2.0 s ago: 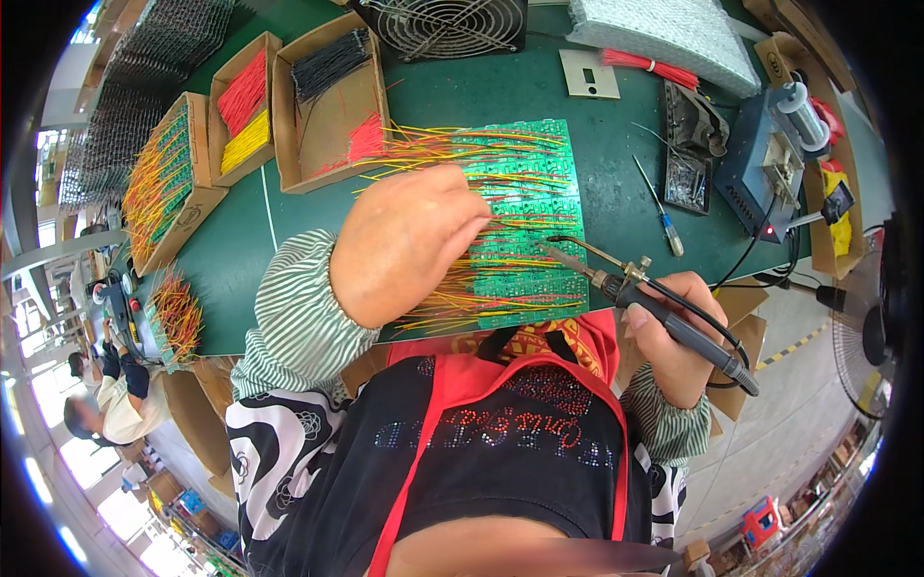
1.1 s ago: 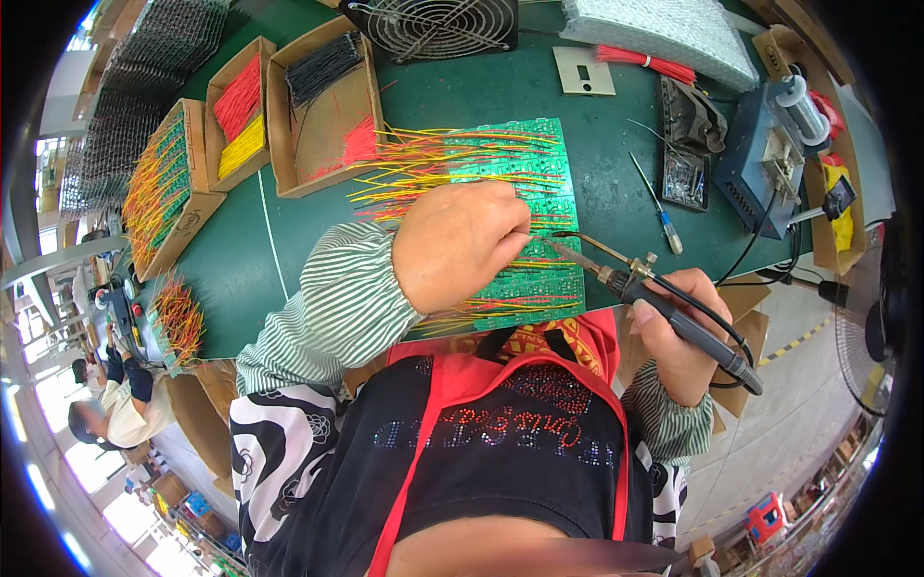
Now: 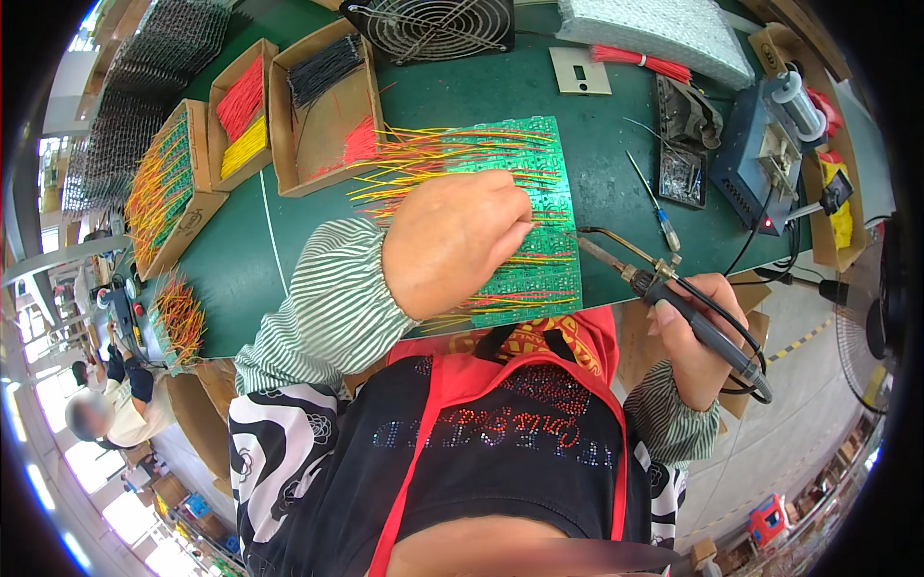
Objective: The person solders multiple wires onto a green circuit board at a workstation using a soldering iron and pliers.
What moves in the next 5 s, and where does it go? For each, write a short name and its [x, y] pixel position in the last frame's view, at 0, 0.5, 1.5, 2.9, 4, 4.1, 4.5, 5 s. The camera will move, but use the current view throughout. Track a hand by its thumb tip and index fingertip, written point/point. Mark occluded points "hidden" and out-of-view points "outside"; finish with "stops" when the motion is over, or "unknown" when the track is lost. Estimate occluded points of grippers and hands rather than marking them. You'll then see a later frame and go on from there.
soldering iron: [673, 303] [645, 299] [668, 300] [675, 283] [675, 272] [675, 273] [677, 272] [674, 259]
small bunch of short red wires: hidden hidden hidden hidden [343, 94] [341, 91] [348, 96] [444, 185]
left hand: [517, 224]/[508, 217] [512, 238]/[503, 230] [536, 234]/[526, 225] [358, 133]/[351, 119] [346, 105]/[344, 103] [345, 100]/[346, 96] [353, 105]/[357, 103] [429, 205]/[435, 185]
right hand: [655, 308]/[671, 293] [627, 301]/[640, 284] [651, 303]/[666, 287] [668, 286]/[680, 269] [670, 278]/[682, 262] [671, 277]/[682, 261] [674, 276]/[684, 260] [666, 266]/[684, 243]

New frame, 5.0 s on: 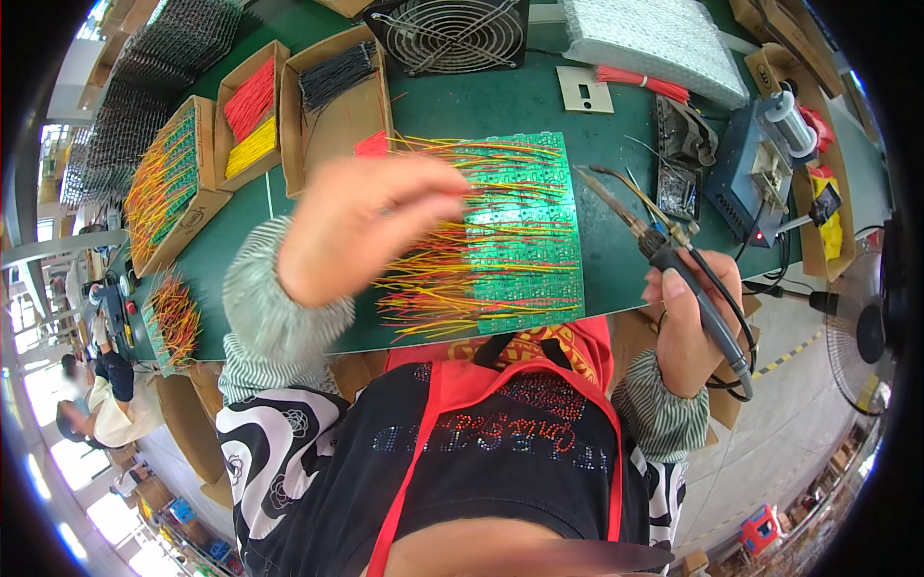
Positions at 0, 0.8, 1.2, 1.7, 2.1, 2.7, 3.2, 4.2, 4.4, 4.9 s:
soldering iron: [674, 268] [637, 318] [611, 343] [601, 337] [622, 342] [628, 341] [632, 340] [647, 336] [655, 339] [667, 340]
small bunch of short red wires: [465, 192] [479, 280] [476, 281] [475, 282] [476, 284] [502, 279] [505, 281] [535, 276] [535, 276] [560, 274]
left hand: [451, 209]/[456, 191] [473, 290]/[467, 280] [474, 289]/[465, 282] [473, 288]/[461, 281] [472, 288]/[464, 281] [499, 286]/[491, 277] [502, 286]/[491, 279] [527, 281]/[519, 274] [528, 283]/[519, 274] [551, 280]/[544, 272]
right hand: [667, 274]/[683, 254] [616, 322]/[637, 299] [591, 349]/[606, 328] [580, 340]/[594, 322] [601, 345]/[618, 330] [610, 342]/[624, 329] [615, 343]/[628, 329] [633, 343]/[646, 329] [640, 345]/[653, 330] [652, 345]/[665, 330]

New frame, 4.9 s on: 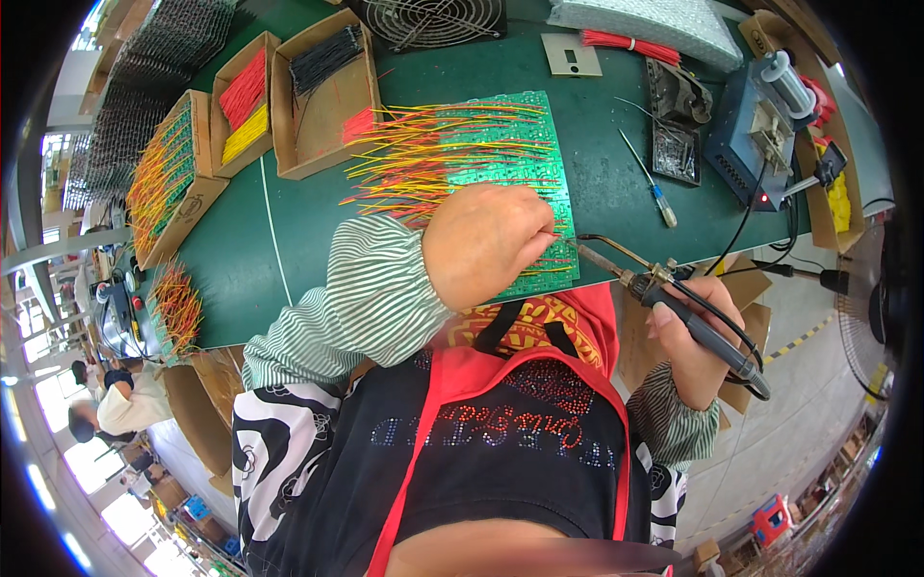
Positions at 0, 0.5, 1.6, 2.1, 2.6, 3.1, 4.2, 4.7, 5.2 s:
soldering iron: [671, 306] [671, 304] [601, 344] [607, 344] [625, 349] [625, 345] [644, 343] [662, 348] [663, 342]
small bunch of short red wires: [553, 235] [555, 232] [470, 282] [471, 284] [494, 287] hidden hidden hidden hidden
left hand: [543, 242]/[536, 234] [546, 241]/[538, 232] [470, 290]/[458, 283] [470, 291]/[460, 285] [484, 290]/[478, 281] unknown
right hand: [655, 310]/[669, 295] [655, 307]/[669, 293] [578, 350]/[596, 329] [584, 349]/[603, 329] [605, 352]/[624, 336] [603, 345]/[619, 329] [627, 348]/[642, 332] [647, 353]/[661, 336] [649, 348]/[664, 333]

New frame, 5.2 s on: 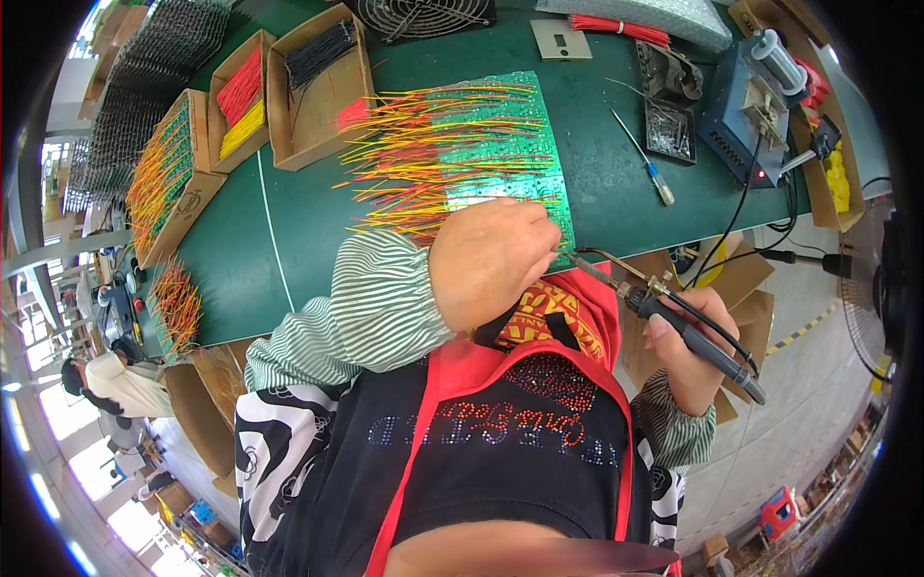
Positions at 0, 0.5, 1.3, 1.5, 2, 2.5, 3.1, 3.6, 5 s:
soldering iron: [666, 317] [684, 303] [706, 227] [702, 218] [688, 202] [684, 194] [676, 185] [664, 167] [641, 106]
green circuit board panel with wires: [497, 170] [497, 170] [494, 161] [371, 161] [133, 320] [165, 331] stops
bunch of black wires: hidden hidden hidden hidden hidden hidden [325, 48] [330, 44] [272, 68]
left hand: [547, 257]/[538, 251] [540, 256]/[529, 252] [420, 116]/[418, 98] [277, 167]/[275, 149] [142, 359]/[144, 350] [169, 320]/[166, 330] [331, 79]/[324, 73] [325, 64]/[327, 61] [317, 106]/[308, 113]
right hand: [651, 324]/[666, 309] [674, 308]/[687, 292] [709, 224]/[709, 212] [701, 215]/[701, 203] [682, 206]/[685, 205] [685, 194]/[686, 183] [672, 186]/[677, 174] [662, 171]/[668, 158] [590, 101]/[601, 89]

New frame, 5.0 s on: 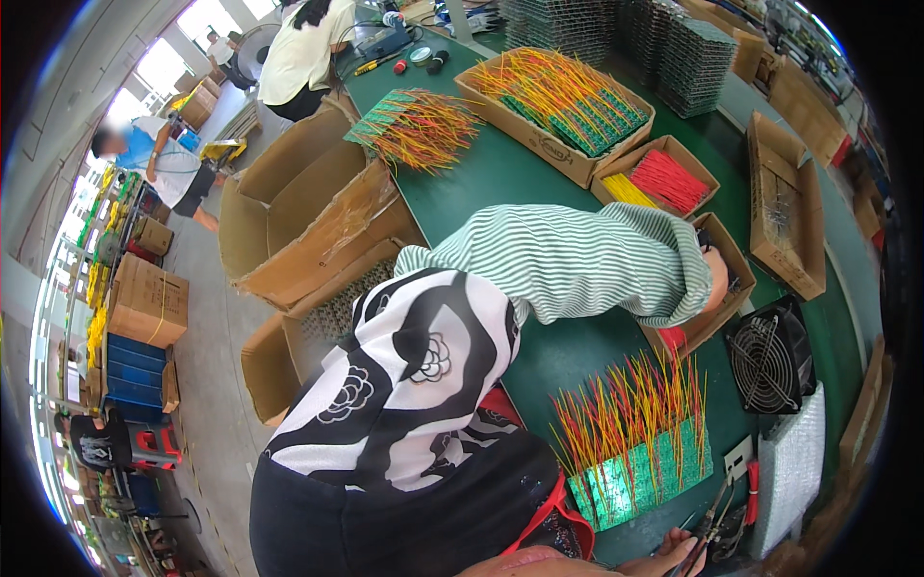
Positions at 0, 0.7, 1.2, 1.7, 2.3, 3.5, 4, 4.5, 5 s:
soldering iron: [702, 541] [677, 559] [670, 516] [677, 511] [687, 541] [673, 528] [676, 512] [684, 517] [685, 531]
bunch of black wires: [707, 248] [714, 349] [708, 422] [702, 427] [694, 437] [685, 408] [684, 408] [682, 404] hidden
left hand: [675, 295]/[666, 281] [727, 364]/[725, 359] [696, 420]/[697, 414] [686, 417]/[688, 415] [678, 428]/[680, 419] [671, 418]/[675, 405] [671, 418]/[671, 405] [668, 413]/[668, 403] [699, 357]/[696, 349]
right hand: [701, 513]/[709, 511] [676, 547]/[688, 545] [657, 507]/[679, 509] [670, 509]/[687, 508] [676, 539]/[690, 538] [669, 517]/[677, 517] [673, 499]/[679, 497] [680, 509]/[687, 509] [686, 526]/[691, 521]

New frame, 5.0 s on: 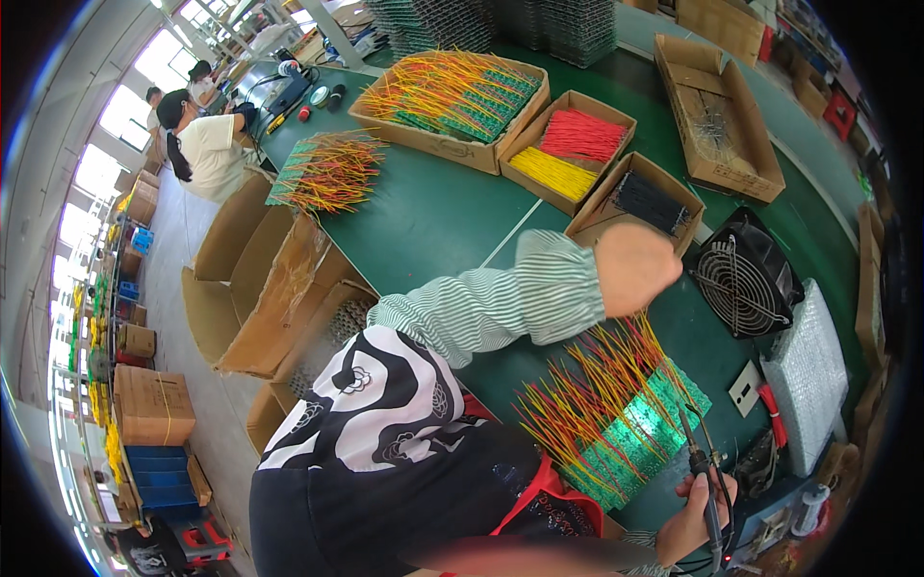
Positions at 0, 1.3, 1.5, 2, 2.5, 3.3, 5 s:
soldering iron: [706, 480] [694, 479] [693, 476] [696, 482] [699, 491] [703, 491] [697, 514]
bunch of black wires: hidden [664, 369] [664, 369] [665, 369] [694, 320] [678, 387] [691, 392]
left hand: [660, 304]/[654, 296] [664, 383]/[658, 370] [664, 383]/[659, 370] [662, 382]/[659, 369] [689, 330]/[689, 317] [675, 397]/[675, 383] [688, 394]/[690, 381]
right hand: [706, 476]/[710, 469] [685, 469]/[694, 466] [685, 467]/[694, 463] [689, 471]/[697, 469] [693, 484]/[701, 480] [697, 481]/[705, 477] [694, 505]/[703, 502]

